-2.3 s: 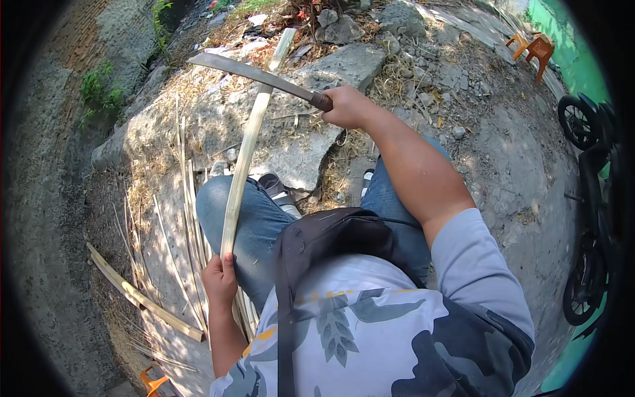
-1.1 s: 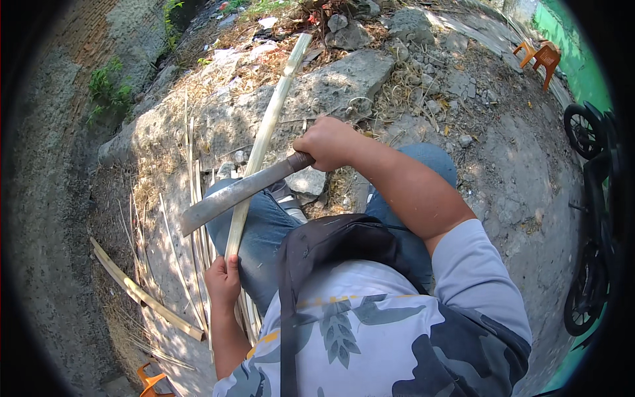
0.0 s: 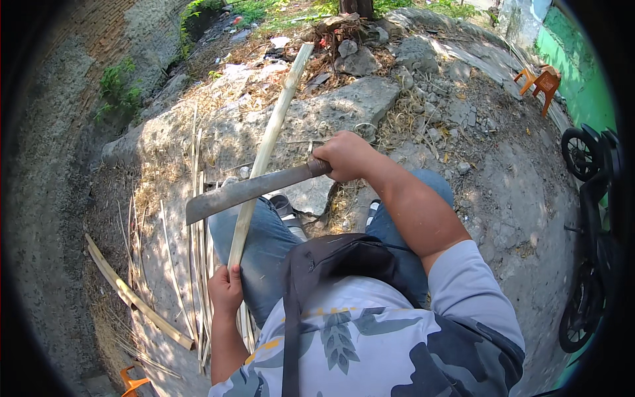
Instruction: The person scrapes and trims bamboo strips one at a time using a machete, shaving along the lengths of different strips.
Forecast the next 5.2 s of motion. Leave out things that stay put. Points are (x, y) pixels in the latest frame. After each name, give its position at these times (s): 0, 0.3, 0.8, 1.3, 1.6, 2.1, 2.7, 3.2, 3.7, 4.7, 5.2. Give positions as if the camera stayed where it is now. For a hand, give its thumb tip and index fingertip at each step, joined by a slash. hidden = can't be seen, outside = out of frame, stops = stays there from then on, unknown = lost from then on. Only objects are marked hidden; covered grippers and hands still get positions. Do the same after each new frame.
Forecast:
machete with a dark handle: (258, 187) (273, 122) (260, 144) (254, 175) (253, 174) (251, 174) (250, 173) (251, 173) (250, 192) (269, 143) (261, 140)
wide pale bamboo strip: (262, 159) (264, 162) (256, 164) (257, 159) (256, 159) (254, 158) (253, 158) (252, 156) (252, 161) stops
right hand: (332, 170)/(327, 166) (339, 154)/(341, 145) (329, 162)/(330, 154) (327, 172)/(324, 166) (325, 173)/(323, 167) (322, 176)/(321, 169) (320, 177)/(320, 170) (324, 170)/(321, 163) (323, 178)/(318, 171) (339, 158)/(337, 149) (328, 162)/(330, 152)

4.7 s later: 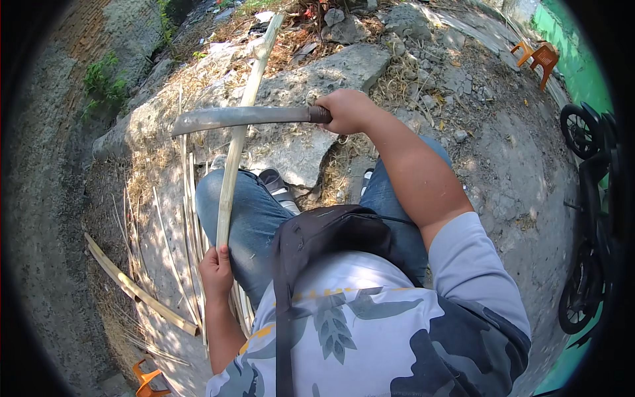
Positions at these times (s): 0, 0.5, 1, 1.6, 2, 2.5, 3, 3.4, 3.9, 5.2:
machete with a dark handle: (252, 115) (244, 113) (242, 113) (243, 113) (241, 113) (241, 112) (242, 113) (240, 112) (239, 111) (240, 154)
right hand: (327, 126)/(325, 117) (316, 131)/(318, 121) (315, 133)/(318, 122) (313, 134)/(317, 122) (314, 136)/(316, 124) (314, 136)/(314, 124) (315, 137)/(315, 126) (311, 138)/(314, 125) (310, 138)/(312, 126) (315, 146)/(310, 140)

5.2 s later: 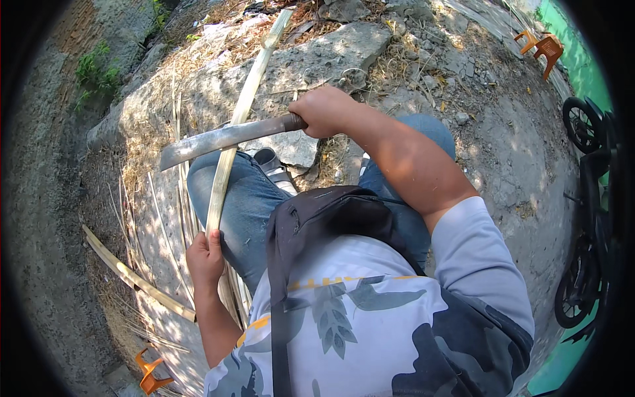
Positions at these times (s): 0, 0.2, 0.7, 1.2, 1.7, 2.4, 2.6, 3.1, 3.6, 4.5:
machete with a dark handle: (233, 135) (239, 92) (230, 131) (254, 59) (237, 112) (240, 82) (240, 82) (239, 82) (239, 82) (233, 106)
wide pale bamboo strip: (238, 120) (234, 118) (236, 118) (235, 117) (234, 121) (231, 115) (231, 116) (231, 116) (231, 115) (224, 122)
right hand: (312, 125)/(306, 118) (321, 103)/(317, 95) (311, 122)/(305, 116) (322, 94)/(322, 86) (322, 108)/(316, 104) (315, 109)/(313, 101) (314, 111)/(313, 101) (315, 112)/(313, 102) (311, 115)/(311, 101) (317, 111)/(311, 103)

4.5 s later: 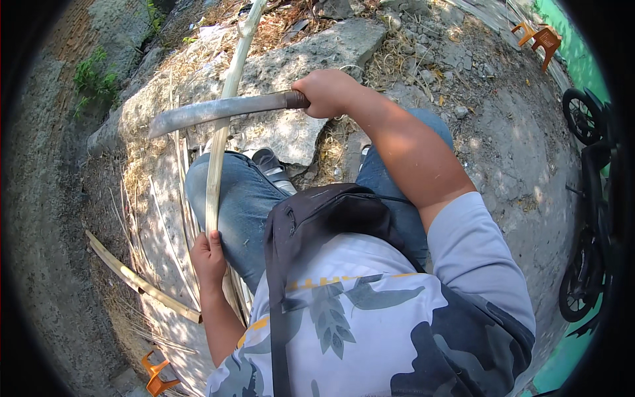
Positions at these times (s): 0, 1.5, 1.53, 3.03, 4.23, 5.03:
machete with a dark handle: (228, 107) (229, 133) (230, 141) (376, 16) outside outside
wide pale bamboo strip: (221, 124) (235, 125) (235, 126) (193, 189) (180, 228) (176, 251)
left hand: (215, 230)/(213, 249) (210, 238)/(205, 257) (209, 239)/(204, 258) (197, 279)/(194, 292) (199, 287)/(197, 287) (251, 273)/(248, 275)
right hand: (313, 109)/(306, 102) (311, 116)/(302, 111) (312, 116)/(303, 111) (355, 45)/(357, 48) (384, 25)/(390, 27) (399, 37)/(407, 40)

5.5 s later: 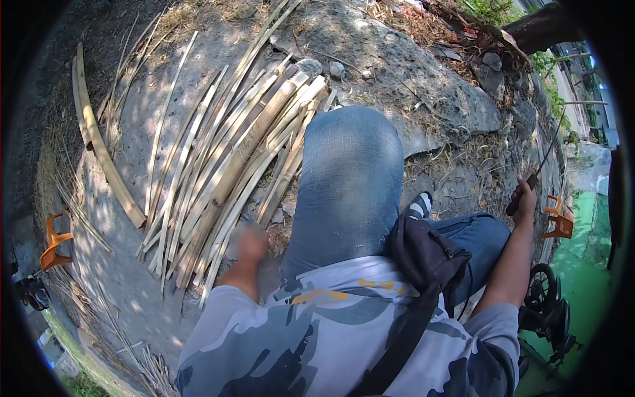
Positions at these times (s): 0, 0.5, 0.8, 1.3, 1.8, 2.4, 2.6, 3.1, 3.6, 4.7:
machete with a dark handle: (545, 157) (540, 135) (526, 100) (497, 89) (457, 100) (490, 81) (452, 100) (481, 90) (512, 85) (474, 91)
thin bamboo strip: hidden hidden (200, 165) (271, 32) (433, 69) (438, 96) (440, 103) (441, 84) (444, 89) (442, 92)
left hand: (267, 235)/(251, 227) (232, 211)/(223, 208) (221, 206)/(206, 203) (226, 146)/(226, 153) (354, 135)/(343, 155) (365, 151)/(349, 161) (368, 149)/(352, 159) (362, 143)/(349, 159) (363, 147)/(348, 162) (363, 149)/(345, 167)
right hand: (520, 177)/(521, 182) (514, 161)/(516, 166) (502, 147)/(506, 150) (486, 168)/(492, 160) (469, 162)/(473, 154) (478, 152)/(480, 143) (465, 162)/(466, 151) (480, 158)/(482, 149) (491, 151)/(491, 140) (478, 158)/(479, 148)

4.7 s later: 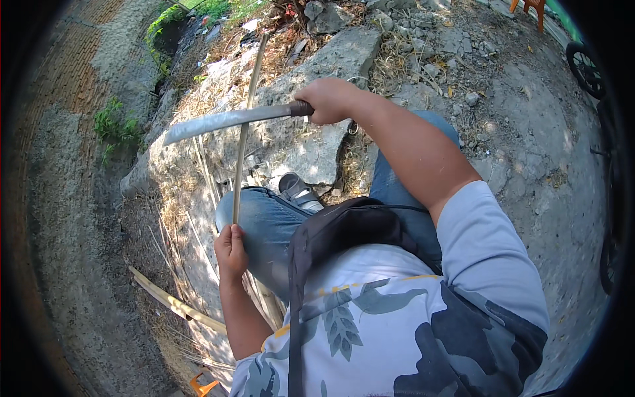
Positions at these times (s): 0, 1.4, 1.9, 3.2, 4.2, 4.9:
machete with a dark handle: (238, 117) (236, 139) (230, 122) (235, 105) (235, 187) (234, 84)
thin bamboo strip: (242, 139) (230, 152) (241, 151) (239, 164) (237, 164) (234, 172)
left hand: (235, 224)/(244, 236) (233, 244)/(244, 258) (239, 243)/(249, 258) (235, 264)/(243, 277) (237, 265)/(246, 278) (239, 271)/(249, 281)
right hand: (316, 118)/(308, 113) (314, 121)/(309, 115) (314, 117)/(308, 112) (318, 105)/(314, 97) (307, 138)/(300, 133) (317, 99)/(316, 90)

